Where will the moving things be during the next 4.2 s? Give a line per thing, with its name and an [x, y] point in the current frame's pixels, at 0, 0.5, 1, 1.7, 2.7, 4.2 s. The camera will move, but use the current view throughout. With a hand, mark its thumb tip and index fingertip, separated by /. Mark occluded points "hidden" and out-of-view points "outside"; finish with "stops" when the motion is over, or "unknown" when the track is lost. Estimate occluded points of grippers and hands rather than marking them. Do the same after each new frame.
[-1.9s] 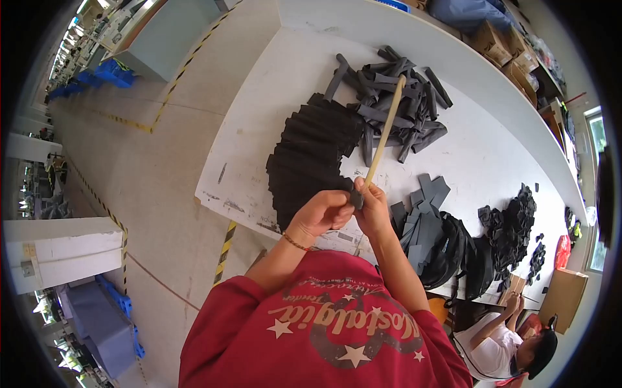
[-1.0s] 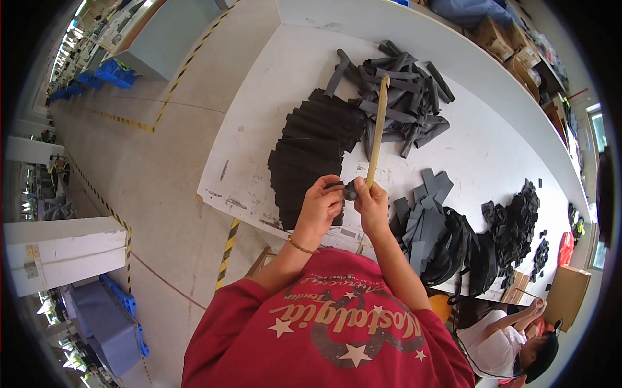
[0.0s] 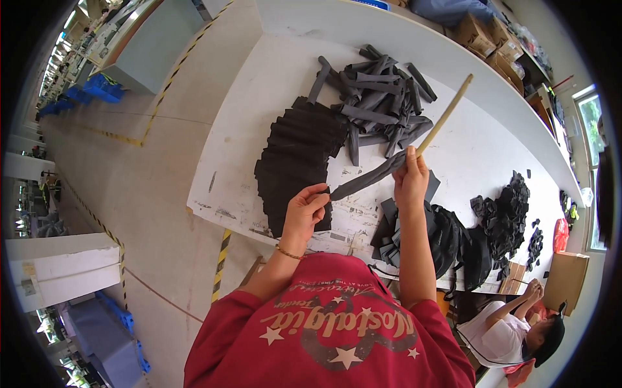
bamboo stick: [443, 117] [398, 113] [441, 72] [369, 202] [328, 218] [348, 130]
dark gray fabric tube: [369, 178] [358, 192] [372, 105] stops
dark gray fabric tube: hidden hidden hidden [313, 192] [311, 192] [348, 184]
left hand: [326, 196]/[325, 187] [355, 170]/[356, 167] [339, 215]/[337, 212] [319, 192]/[317, 189] [302, 164]/[308, 169] [339, 176]/[340, 175]
right hand: [413, 147]/[405, 153] [369, 155]/[367, 161] [434, 110]/[432, 110] [400, 210]/[399, 205] [346, 241]/[349, 245] [352, 177]/[352, 184]

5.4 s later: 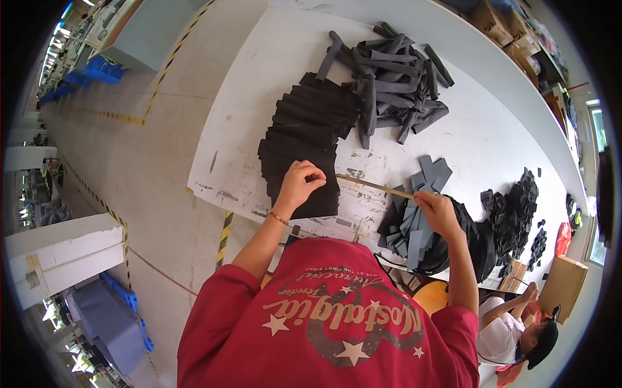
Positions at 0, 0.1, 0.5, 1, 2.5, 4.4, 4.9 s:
bamboo stick: [379, 187] [379, 187] [373, 192] [316, 170] [351, 122] [330, 172] [347, 222]
dark gray fabric tube: [317, 176] [317, 177] [327, 184] [322, 178] [368, 176] [385, 84] [385, 84]
dark gray fabric tube: hidden hidden hidden hidden hidden [329, 176] [309, 179]
left hand: [324, 182]/[322, 178] [323, 182]/[321, 178] [330, 182]/[328, 179] [314, 160]/[321, 159] [375, 182]/[375, 193] [315, 157]/[321, 158] [288, 137]/[293, 143]
right hand: [419, 201]/[418, 197] [420, 200]/[419, 196] [407, 202]/[405, 197] [343, 203]/[343, 198] [374, 161]/[374, 167] [347, 208]/[348, 205] [376, 259]/[379, 261]

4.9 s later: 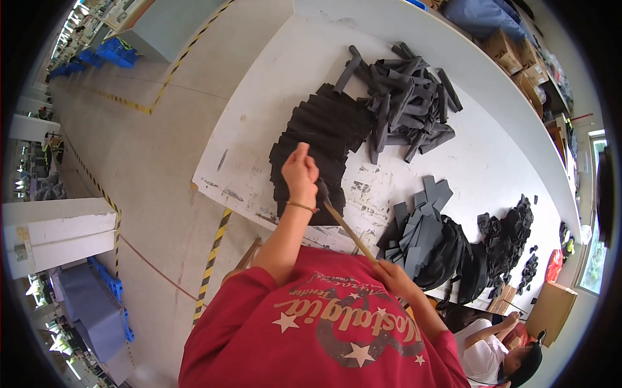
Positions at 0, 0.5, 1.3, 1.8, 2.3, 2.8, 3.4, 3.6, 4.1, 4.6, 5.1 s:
bamboo stick: [350, 233] [376, 148] [444, 71] [379, 187] [355, 174] [332, 181] [367, 205] [367, 147] [444, 98] [388, 127] [369, 187]
dark gray fabric tube: [320, 187] [352, 189] [393, 113] stops
dark gray fabric tube: hidden hidden hidden [327, 160] [360, 173] [332, 178] [334, 174] [349, 182] [397, 169] [389, 87] [389, 87]
left hand: [303, 144]/[308, 150] [324, 153]/[329, 158] [346, 194]/[345, 196] [329, 167]/[328, 164] [359, 172]/[356, 159] [323, 154]/[328, 156] [311, 143]/[317, 148] [323, 149]/[326, 154] [379, 201]/[382, 213] [321, 159]/[319, 159] [327, 158]/[326, 157]
right hand: [376, 271]/[377, 274] [365, 193]/[369, 190] [440, 100]/[440, 105] [415, 212]/[413, 206] [369, 192]/[367, 183] [349, 214]/[347, 210] [368, 228]/[379, 218] [362, 187]/[364, 181] [420, 144]/[415, 149] [411, 162]/[407, 160] [400, 208]/[399, 204]

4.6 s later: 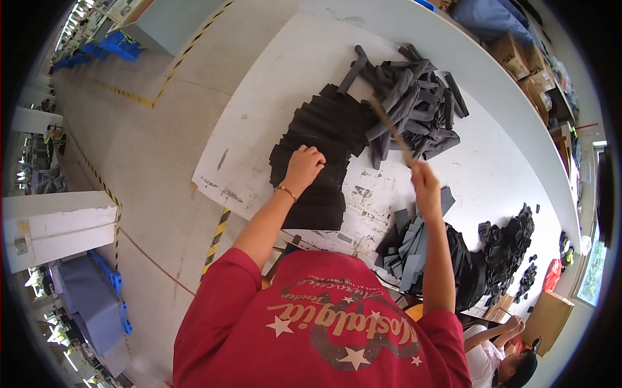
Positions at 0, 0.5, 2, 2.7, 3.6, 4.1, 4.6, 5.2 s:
bamboo stick: [393, 132] [371, 192] [360, 223] [403, 146] [384, 167] [371, 194] [320, 183] [341, 232]
dark gray fabric tube: hidden [325, 163] [345, 192] [357, 188] [363, 86] stops
dark gray fabric tube: hidden hidden hidden hidden hidden [327, 178] [327, 192] [312, 190]
left hand: [322, 162]/[320, 161] [328, 161]/[327, 161] [340, 169]/[353, 176] [336, 153]/[345, 159] [324, 183]/[320, 179] [327, 181]/[328, 175] [313, 166]/[324, 162] [298, 144]/[303, 149]
right hand: [415, 169]/[411, 166] [401, 215]/[400, 211] [371, 252]/[371, 257] [374, 193]/[371, 197] [414, 194]/[413, 187] [407, 212]/[405, 206] [346, 218]/[345, 207] [364, 265]/[362, 264]

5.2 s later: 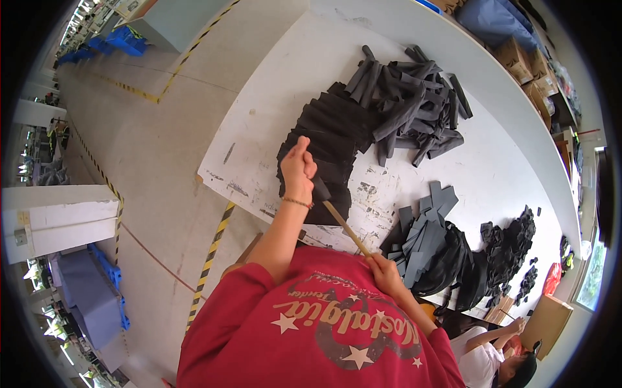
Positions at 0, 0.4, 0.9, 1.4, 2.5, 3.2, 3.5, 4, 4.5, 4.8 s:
bamboo stick: [346, 228] [362, 160] [432, 121] [450, 94] [382, 192] [341, 176] [331, 183] [347, 219] [380, 159] [364, 134]
dark gray fabric tube: [319, 185] [345, 189] [396, 185] [409, 91] stops
dark gray fabric tube: hidden hidden hidden hidden [329, 172] [341, 177] [337, 191] [317, 172] [332, 168] [342, 165]
left hand: [306, 139]/[311, 144] [316, 151]/[324, 155] [390, 200]/[387, 208] [331, 177]/[328, 171] [325, 166]/[325, 164] [320, 156]/[318, 149] [323, 160]/[331, 163] [275, 139]/[288, 140] [325, 165]/[321, 156] [340, 175]/[337, 155]
right hand: [368, 261]/[366, 260] [361, 210]/[369, 198] [414, 171]/[412, 175] [447, 134]/[442, 133] [422, 216]/[421, 209] [366, 208]/[361, 199] [352, 214]/[352, 212] [370, 255]/[367, 254] [377, 199]/[380, 193] [361, 171]/[361, 171]

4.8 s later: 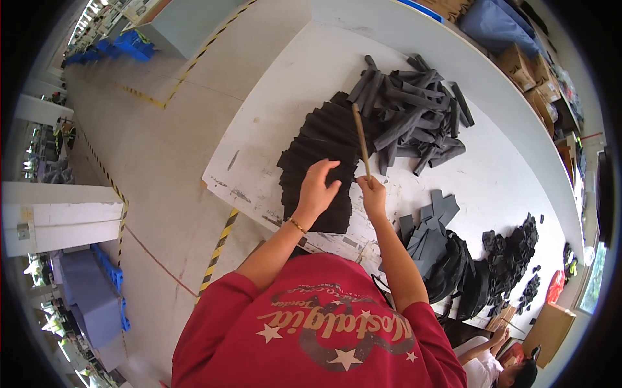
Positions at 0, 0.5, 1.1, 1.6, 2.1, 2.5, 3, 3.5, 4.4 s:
bamboo stick: [363, 142] [441, 129] [481, 77] [398, 174] [388, 182] [357, 168] [344, 194] [388, 227] [418, 78]
dark gray fabric tube: [340, 173] [392, 193] [408, 91] stops
dark gray fabric tube: hidden hidden hidden hidden [342, 151] [361, 176] [335, 168] [333, 169] [392, 167]
left hand: [338, 182]/[335, 162] [390, 204]/[385, 214] [344, 183]/[342, 182] [343, 153]/[341, 151] [348, 151]/[347, 149] [345, 139]/[331, 124] [334, 139]/[338, 143] [317, 117]/[323, 123] [368, 203]/[366, 216]
right hand: [360, 179]/[361, 179] [415, 176]/[412, 178] [468, 108]/[461, 108] [426, 211]/[427, 205] [420, 209]/[421, 201] [375, 203]/[370, 200] [352, 221]/[349, 219] [382, 264]/[385, 258] [420, 124]/[421, 132]

